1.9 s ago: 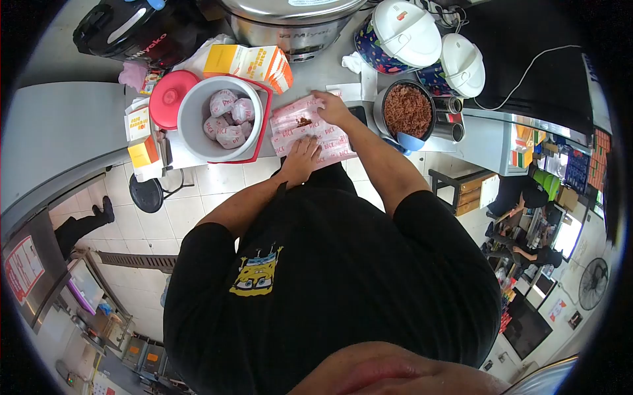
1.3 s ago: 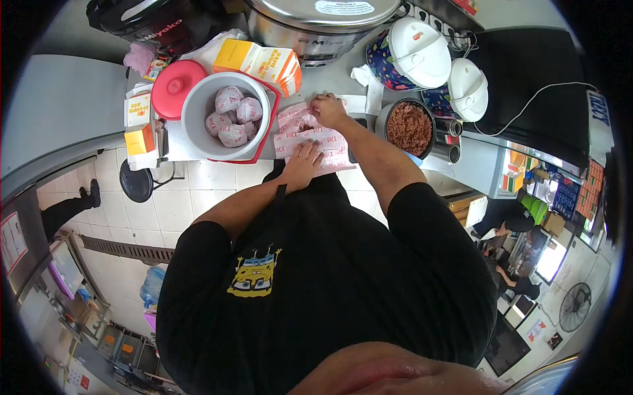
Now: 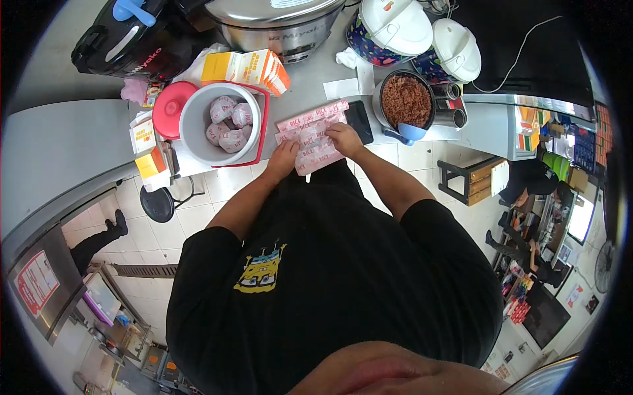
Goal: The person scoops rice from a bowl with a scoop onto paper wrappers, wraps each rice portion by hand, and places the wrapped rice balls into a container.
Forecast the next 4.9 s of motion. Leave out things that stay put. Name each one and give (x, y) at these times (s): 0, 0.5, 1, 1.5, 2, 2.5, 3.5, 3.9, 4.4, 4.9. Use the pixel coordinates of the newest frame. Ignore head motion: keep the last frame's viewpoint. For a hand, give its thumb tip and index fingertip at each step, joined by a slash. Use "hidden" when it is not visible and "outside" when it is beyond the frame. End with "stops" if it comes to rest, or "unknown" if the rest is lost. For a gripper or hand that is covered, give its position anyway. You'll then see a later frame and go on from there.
pink printed paper rice wrapper: (311, 135) (308, 131) (308, 131) (311, 129) (315, 117) (239, 142) hidden hidden hidden hidden
pink printed paper rice wrapper: hidden (317, 157) (317, 157) (317, 157) (317, 157) (317, 157) (318, 130) (323, 122) stops
black smartphone: (359, 121) (359, 121) (359, 121) (359, 121) (359, 121) (359, 121) (359, 121) (360, 116) (365, 110) (377, 104)
left hand: (295, 151)/(300, 141) (290, 131)/(289, 123) (304, 142)/(299, 130) (309, 132)/(301, 128) (315, 132)/(305, 115) (250, 156)/(220, 131) (312, 143)/(308, 115) (321, 137)/(326, 98) (325, 139)/(332, 97) (353, 121)/(348, 108)
right hand: (331, 136)/(327, 130) (324, 122)/(322, 116) (321, 134)/(323, 126) (313, 139)/(313, 135) (313, 121)/(313, 109) (245, 145)/(233, 122) (324, 140)/(328, 135) (351, 135)/(358, 117) (344, 131)/(354, 122) (403, 139)/(412, 141)

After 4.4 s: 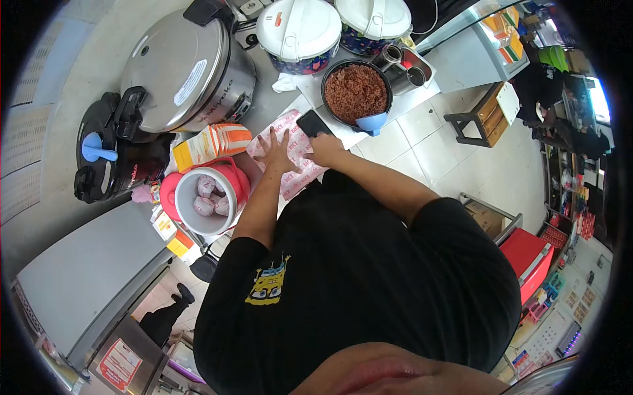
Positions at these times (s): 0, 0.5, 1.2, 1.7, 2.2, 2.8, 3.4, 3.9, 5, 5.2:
blue plastic rice scoop: (371, 122) (372, 122) (363, 89) (351, 97) (354, 101) (355, 102) (348, 108) (353, 96) (295, 140) (297, 140)
left hand: (299, 168)/(287, 128) (311, 141)/(304, 131) (335, 113)/(330, 115) (333, 115)/(331, 116) (332, 116)/(329, 115) (333, 115)/(331, 114) (332, 118)/(331, 114) (331, 118)/(331, 117) (279, 171)/(259, 174) (282, 170)/(274, 170)
right hand: (307, 155)/(314, 141) (367, 132)/(378, 127) (379, 88)/(383, 84) (365, 103)/(367, 100) (371, 101)/(375, 103) (372, 105)/(372, 105) (366, 105)/(367, 105) (375, 92)/(372, 95) (309, 140)/(315, 142) (310, 139)/(314, 138)

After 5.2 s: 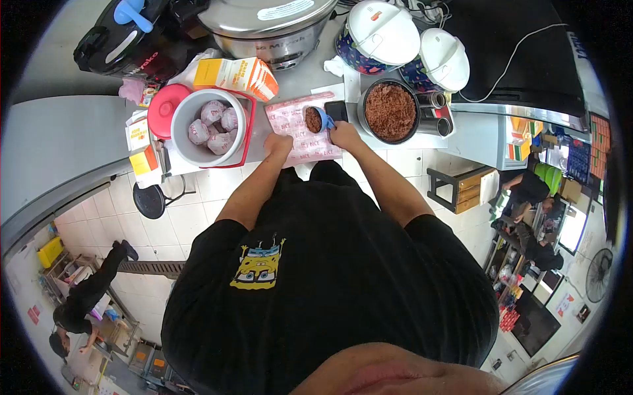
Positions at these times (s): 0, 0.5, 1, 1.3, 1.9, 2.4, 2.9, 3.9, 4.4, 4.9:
blue plastic rice scoop: (318, 119) (297, 128) (302, 127) (317, 120) (380, 123) stops
left hand: (290, 138)/(280, 134) (286, 140)/(272, 124) (289, 152)/(278, 134) (291, 155)/(278, 151) (290, 150)/(288, 151) (300, 171)/(298, 150) (275, 145)/(270, 132) (265, 132)/(262, 131) (297, 162)/(297, 143) (294, 155)/(298, 139)
right hand: (332, 125)/(334, 126) (317, 154)/(306, 132) (323, 151)/(311, 132) (339, 147)/(339, 126) (327, 161)/(328, 142) (319, 148)/(318, 146) (321, 150)/(319, 146) (317, 128)/(321, 129) (310, 123)/(309, 113) (298, 117)/(298, 115)

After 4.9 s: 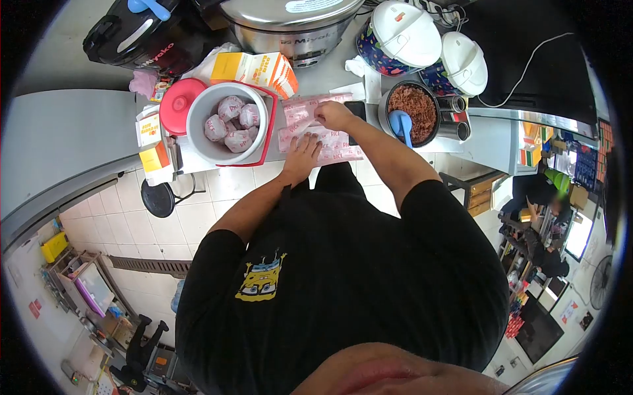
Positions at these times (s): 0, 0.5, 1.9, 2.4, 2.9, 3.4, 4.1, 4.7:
pink printed paper rice wrapper: (308, 132) (313, 141) (312, 140) (312, 128) (312, 125) (335, 141) (374, 242) (341, 277)
left hand: (315, 156)/(319, 139) (315, 150)/(320, 139) (296, 144)/(296, 137) (305, 131)/(300, 126) (306, 133)/(303, 128) (332, 149)/(339, 124) (377, 270)/(394, 264) (338, 294)/(364, 292)
right hand: (319, 116)/(319, 114) (324, 147)/(320, 143) (328, 146)/(327, 141) (329, 122)/(332, 123) (315, 127)/(312, 118) (340, 131)/(339, 120) (383, 251)/(378, 248) (351, 291)/(351, 282)

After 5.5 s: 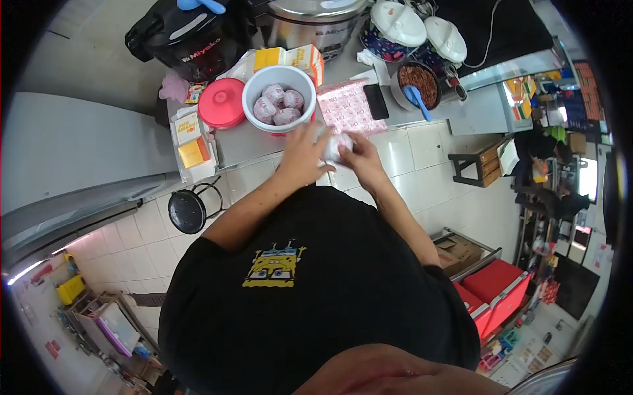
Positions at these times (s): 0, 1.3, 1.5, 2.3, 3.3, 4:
blue plastic rice scoop: (412, 96) (411, 95) (406, 98) (394, 94) (402, 94) (406, 89)
left hand: (332, 160)/(338, 132) (531, 18)/(523, 14) (481, 35)/(479, 31) (396, 86)/(393, 84) (395, 86)/(394, 86) (397, 84)/(394, 81)
right hand: (341, 142)/(340, 132) (422, 106)/(431, 93) (424, 106)/(424, 96) (416, 94)/(418, 91) (424, 94)/(424, 94) (426, 88)/(424, 92)

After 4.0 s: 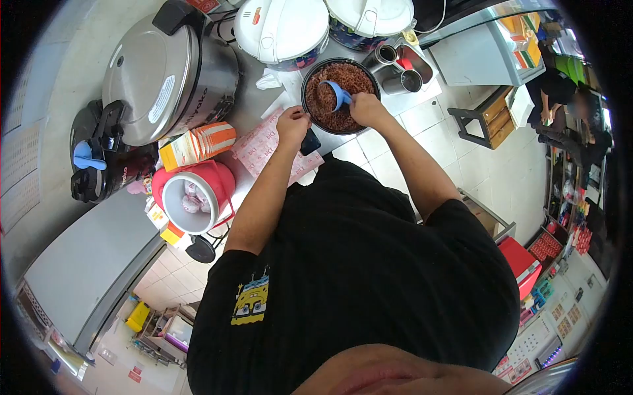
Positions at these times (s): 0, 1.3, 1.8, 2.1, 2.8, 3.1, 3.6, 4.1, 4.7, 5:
blue plastic rice scoop: (337, 95) (333, 100) (326, 113) (323, 113) (322, 109) (324, 103) (309, 126) (266, 151) (258, 160) (266, 157)
pink printed paper rice wrapper: (265, 147) (265, 147) (265, 147) (265, 147) (265, 147) (265, 147) (275, 153) (273, 158) stops
left hand: (307, 113)/(304, 107) (311, 117)/(307, 112) (311, 117)/(309, 115) (312, 117)/(309, 117) (309, 119)/(305, 109) (308, 119)/(298, 108) (266, 163)/(246, 170) (258, 161)/(252, 160) (271, 175)/(247, 165) (272, 171)/(251, 166)
right hand: (350, 101)/(352, 103) (349, 114)/(353, 96) (344, 120)/(344, 119) (341, 116)/(343, 115) (336, 116)/(339, 115) (351, 103)/(346, 99) (340, 125)/(333, 124) (289, 148)/(288, 143) (301, 158)/(276, 154) (294, 165)/(291, 155)

